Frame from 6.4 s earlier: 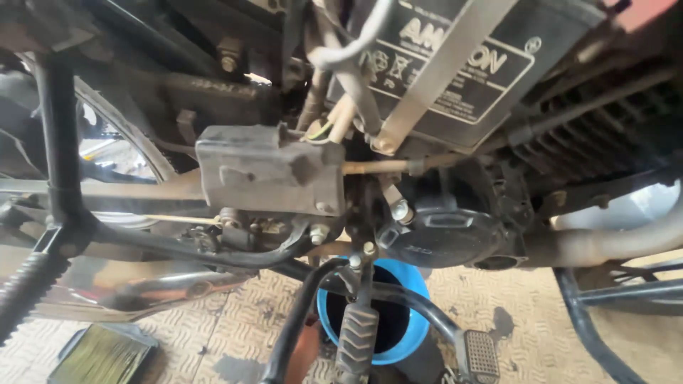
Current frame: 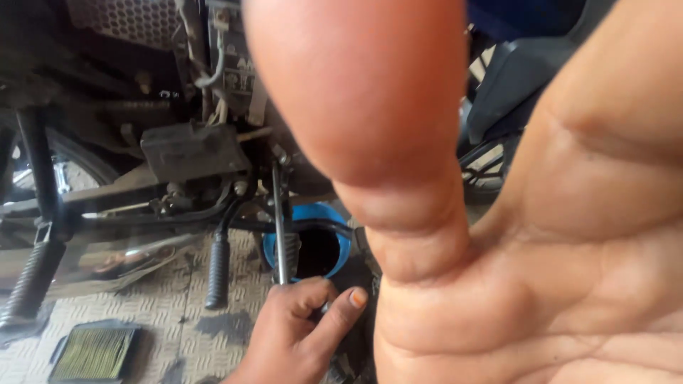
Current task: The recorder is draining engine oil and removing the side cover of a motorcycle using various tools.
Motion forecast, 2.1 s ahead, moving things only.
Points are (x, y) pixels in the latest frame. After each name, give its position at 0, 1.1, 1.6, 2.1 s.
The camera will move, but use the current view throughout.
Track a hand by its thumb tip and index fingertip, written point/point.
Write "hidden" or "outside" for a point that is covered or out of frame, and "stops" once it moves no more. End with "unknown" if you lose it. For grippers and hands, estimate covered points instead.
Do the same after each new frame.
steel T-handle socket wrench: (281, 247) (258, 246) (246, 245) (292, 333)
left hand: (361, 297)/(328, 329) (342, 299)/(320, 324) (346, 287)/(315, 312) (220, 267)/(256, 235)

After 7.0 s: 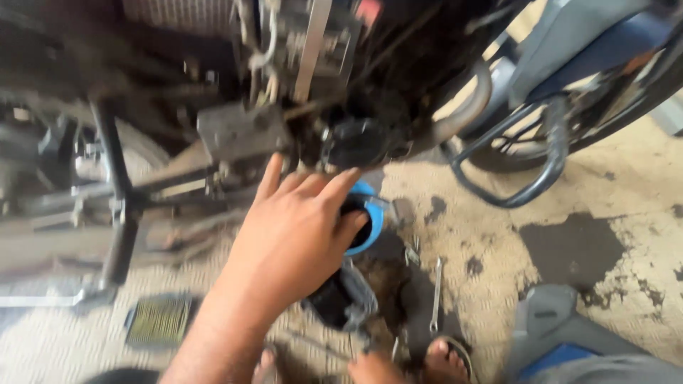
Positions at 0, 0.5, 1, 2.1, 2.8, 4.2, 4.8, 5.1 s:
steel T-handle socket wrench: (339, 355) (332, 348) (381, 326) (323, 219) (337, 241) (329, 244) (322, 245) (320, 243)
left hand: (357, 221)/(349, 173) (340, 202)/(342, 170) (273, 155)/(274, 133) (361, 250)/(367, 246) (296, 270)/(330, 255) (323, 208)/(328, 215) (310, 211)/(321, 208) (311, 203)/(317, 205)
right hand: (355, 379)/(360, 378) (361, 361)/(355, 348) (439, 347)/(423, 339) (344, 266)/(333, 257) (338, 293)/(368, 308) (327, 256)/(317, 254) (324, 266)/(308, 261) (313, 265)/(308, 267)

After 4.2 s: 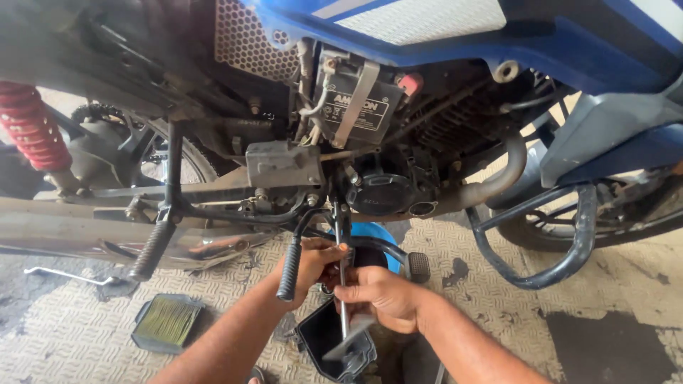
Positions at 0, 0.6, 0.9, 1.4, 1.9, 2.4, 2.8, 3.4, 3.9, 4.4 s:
steel T-handle socket wrench: (341, 279) (335, 280) (333, 277) (334, 272) (334, 270) (334, 275) (335, 275) (348, 280) (367, 254) (351, 251)
left hand: (343, 245)/(346, 252) (330, 246)/(341, 244) (332, 238)/(338, 241) (323, 226)/(335, 237) (336, 234)/(334, 244) (322, 229)/(334, 236) (324, 231)/(333, 233) (325, 208)/(338, 208) (322, 206)/(333, 198) (323, 210)/(339, 210)
right hand: (338, 291)/(329, 287) (334, 299)/(320, 292) (324, 296)/(319, 298) (332, 300)/(323, 285) (324, 298)/(316, 293) (332, 297)/(323, 282) (337, 304)/(327, 285) (343, 311)/(337, 296) (374, 300)/(366, 281) (347, 265)/(342, 245)

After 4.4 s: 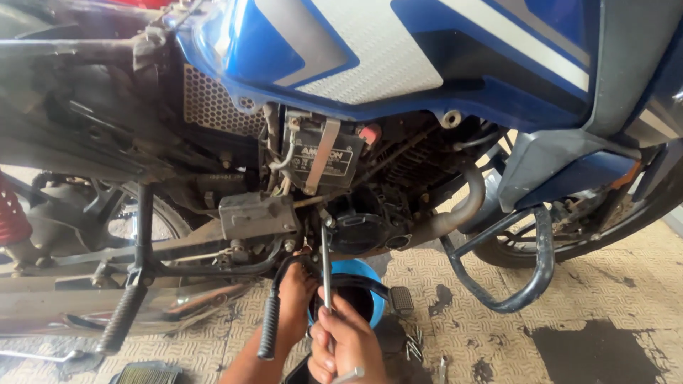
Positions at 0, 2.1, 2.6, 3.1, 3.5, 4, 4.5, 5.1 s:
steel T-handle socket wrench: (328, 299) (320, 301) (312, 320) (319, 324) (323, 322) (321, 327) (314, 314) (306, 316)
left hand: (298, 257)/(315, 254) (288, 340)/(310, 316) (302, 370)/(324, 346) outside/(247, 383) (216, 313)/(231, 323) (257, 264)/(275, 272) (269, 263)/(285, 266) (302, 300)/(315, 303)
right hand: (324, 314)/(318, 292) outside/(355, 377) (314, 343)/(302, 339) (318, 324)/(303, 321) (307, 310)/(307, 319) (316, 329)/(306, 324) (307, 331)/(303, 324) (305, 327)/(293, 315)

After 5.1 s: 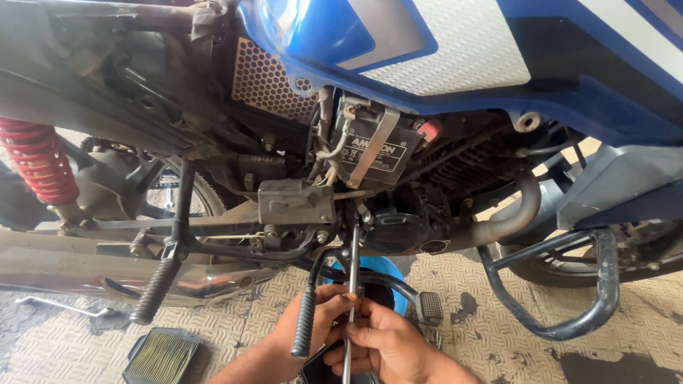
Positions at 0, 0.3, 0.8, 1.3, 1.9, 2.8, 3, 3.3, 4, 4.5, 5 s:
steel T-handle socket wrench: (351, 309) (354, 310) (365, 313) (362, 311) (359, 313) (358, 316) (357, 317) (358, 320) (375, 331) (378, 322) (368, 330)
left hand: (350, 293)/(360, 297) (356, 279)/(357, 296) (359, 276)/(362, 284) (360, 283)/(369, 281) (360, 271)/(368, 279) (302, 261)/(308, 257) (308, 240)/(309, 238) (356, 229)/(351, 222) (394, 240)/(376, 199) (384, 239)/(376, 224) (385, 244)/(368, 224)
right hand: (351, 321)/(336, 305) (353, 310)/(338, 304) (371, 323)/(342, 316) (362, 332)/(345, 328) (357, 344)/(346, 331) (354, 337)/(342, 320) (358, 346)/(341, 311) (361, 339)/(341, 310) outside/(377, 364) outside/(395, 377) outside/(392, 376)

